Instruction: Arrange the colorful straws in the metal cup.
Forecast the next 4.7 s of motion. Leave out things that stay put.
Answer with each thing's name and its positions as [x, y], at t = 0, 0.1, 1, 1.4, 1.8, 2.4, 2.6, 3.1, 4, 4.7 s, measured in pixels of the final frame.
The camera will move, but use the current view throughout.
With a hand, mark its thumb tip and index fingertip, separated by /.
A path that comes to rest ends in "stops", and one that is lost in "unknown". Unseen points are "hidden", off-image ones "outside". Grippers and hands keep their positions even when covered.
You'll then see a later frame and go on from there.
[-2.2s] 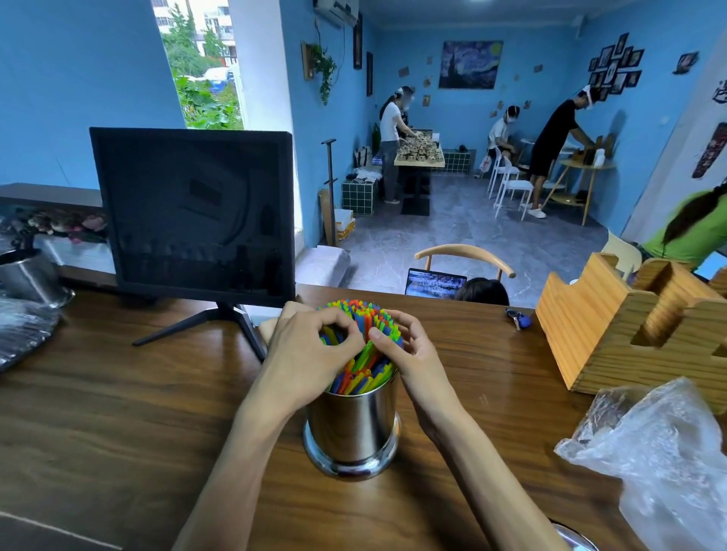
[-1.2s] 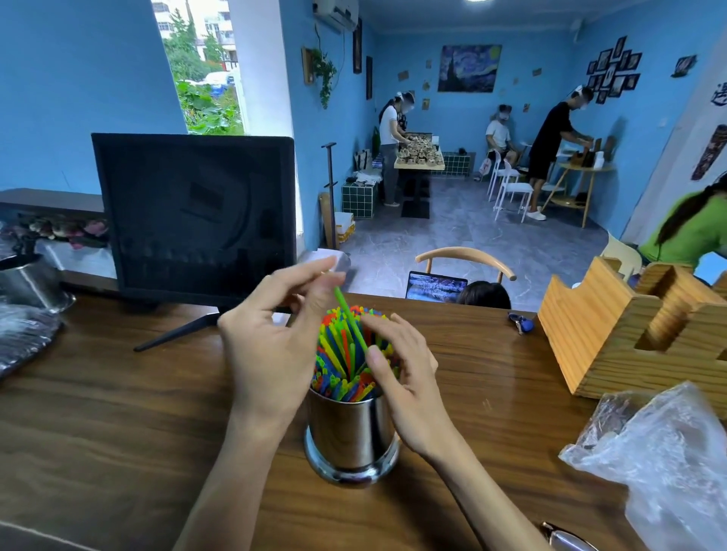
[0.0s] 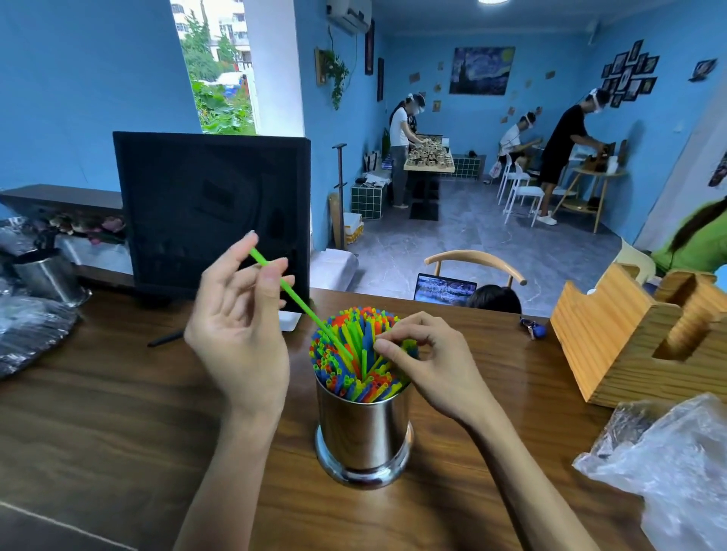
green plastic straw: [300, 302] [322, 317] hidden hidden hidden hidden hidden hidden hidden hidden
green plastic straw: hidden hidden hidden hidden [353, 285] [395, 311] hidden hidden hidden hidden
left hand: [266, 268]/[246, 239] [307, 281]/[296, 252] [366, 342]/[369, 338] [385, 320]/[376, 303] [348, 276]/[346, 275] [382, 340]/[383, 340] [357, 311]/[360, 317] [379, 304]/[374, 298] [378, 344]/[374, 336] [366, 318]/[366, 319]
right hand: [376, 346]/[377, 343] [376, 350]/[382, 357] [373, 306]/[376, 317] [369, 283]/[373, 286] [391, 286]/[388, 320] [388, 293]/[393, 265] [384, 304]/[382, 311] [393, 270]/[398, 288] [388, 281]/[399, 249] [395, 318]/[405, 331]

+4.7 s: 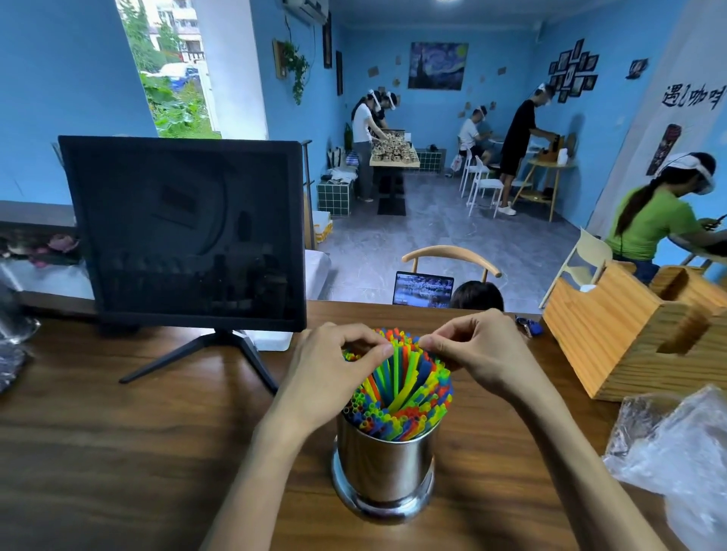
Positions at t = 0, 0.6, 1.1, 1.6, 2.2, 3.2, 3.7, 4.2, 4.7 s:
small bunch of green, blue and red straws: hidden [380, 316] [408, 311] [421, 298] [411, 340] hidden hidden hidden hidden
blue plastic straw: hidden hidden hidden hidden hidden hidden [406, 291] [359, 290] hidden
left hand: [391, 344]/[389, 345] [391, 292]/[388, 283] [374, 326]/[361, 319] [398, 353]/[380, 336] [392, 361]/[394, 337] [372, 326]/[376, 323] [371, 320]/[381, 330] [346, 270]/[317, 227] [395, 361]/[394, 353]
right hand: [418, 340]/[428, 352] [388, 318]/[380, 293] [442, 315]/[431, 301] [442, 253]/[434, 244] [398, 324]/[411, 304] [394, 332]/[390, 295] [499, 241]/[498, 225] [407, 383]/[407, 369] [424, 323]/[422, 316]

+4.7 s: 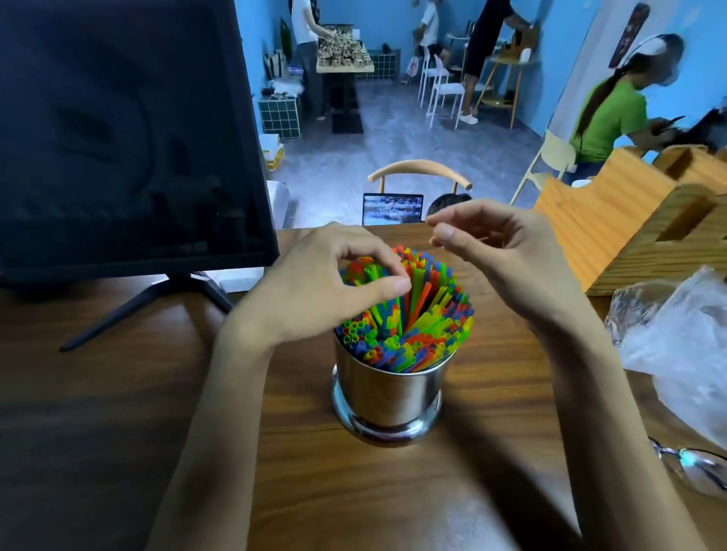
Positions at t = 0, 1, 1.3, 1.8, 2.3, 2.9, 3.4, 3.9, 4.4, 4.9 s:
blue plastic straw: hidden [394, 265] [364, 213] [450, 211] [447, 246] hidden hidden hidden hidden hidden
yellow plastic straw: hidden hidden hidden hidden hidden hidden [386, 220] [439, 202] [390, 280] [391, 286]
left hand: [406, 282]/[404, 272] [387, 230]/[391, 228] [296, 160]/[306, 155] [350, 274]/[342, 248] [375, 252]/[380, 244] [372, 238]/[378, 233] [409, 240]/[409, 236] [369, 253]/[366, 238] [377, 233]/[384, 229] [370, 227]/[374, 229]
right hand: [435, 231]/[432, 223] [397, 256]/[401, 247] [396, 250]/[382, 245] [534, 164]/[505, 174] [460, 192]/[484, 169] [412, 235]/[418, 254] [413, 215]/[390, 223] [483, 190]/[458, 188] [402, 227]/[400, 235] [396, 240]/[398, 242]

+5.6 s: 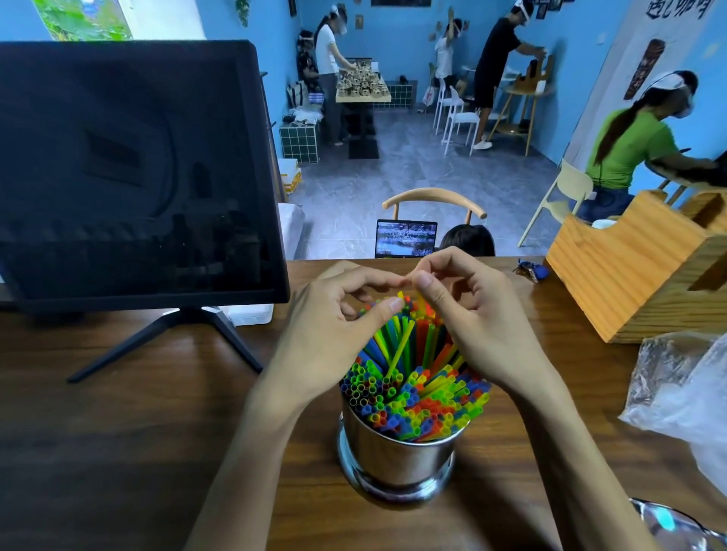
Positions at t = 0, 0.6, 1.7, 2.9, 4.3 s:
yellow plastic straw: hidden [392, 279] [423, 333] hidden hidden
left hand: [400, 301]/[406, 281] [375, 258]/[362, 235] [398, 288]/[410, 286] [346, 254]/[350, 248] [320, 228]/[352, 222]
right hand: [415, 275]/[414, 283] [411, 283]/[391, 279] [457, 250]/[425, 291] [530, 237]/[502, 231] [418, 288]/[408, 270]

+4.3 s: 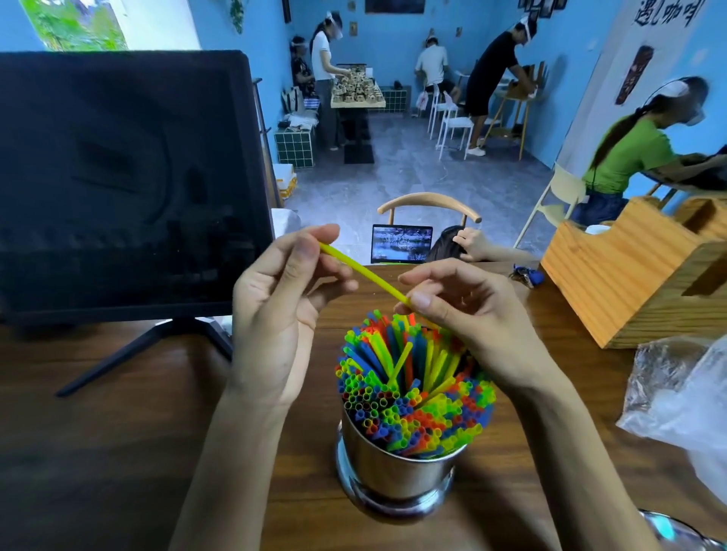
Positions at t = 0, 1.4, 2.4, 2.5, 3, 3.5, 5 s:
left hand: [313, 241]/[345, 235] [401, 312]/[415, 297] [400, 310]/[394, 302] [401, 310]/[397, 292] [390, 303]/[396, 294] [380, 306]/[394, 300] [424, 328]/[424, 304]
right hand: [413, 300]/[403, 281] [424, 298]/[421, 302] [414, 304]/[422, 293] [420, 299]/[428, 287] [413, 316]/[401, 313] [422, 316]/[396, 316] [422, 300]/[416, 277]

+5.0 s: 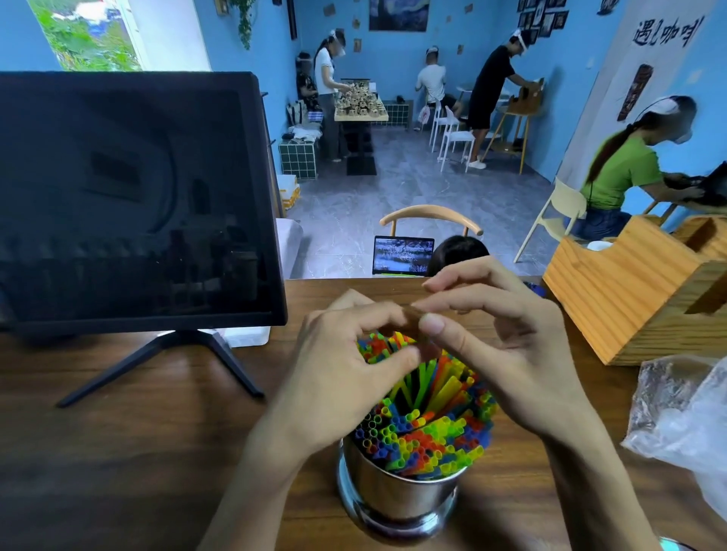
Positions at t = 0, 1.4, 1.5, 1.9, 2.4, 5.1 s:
green plastic straw: hidden [426, 358] [417, 379] hidden hidden hidden
left hand: [428, 347]/[428, 322] [401, 328]/[415, 319] [404, 336]/[415, 334] [394, 327]/[407, 322] [394, 332]/[392, 327] [372, 466]/[376, 415]
right hand: [427, 319]/[420, 296] [445, 299]/[440, 295] [423, 320]/[416, 337] [426, 317]/[414, 348] [431, 352]/[412, 352] [437, 408]/[399, 334]

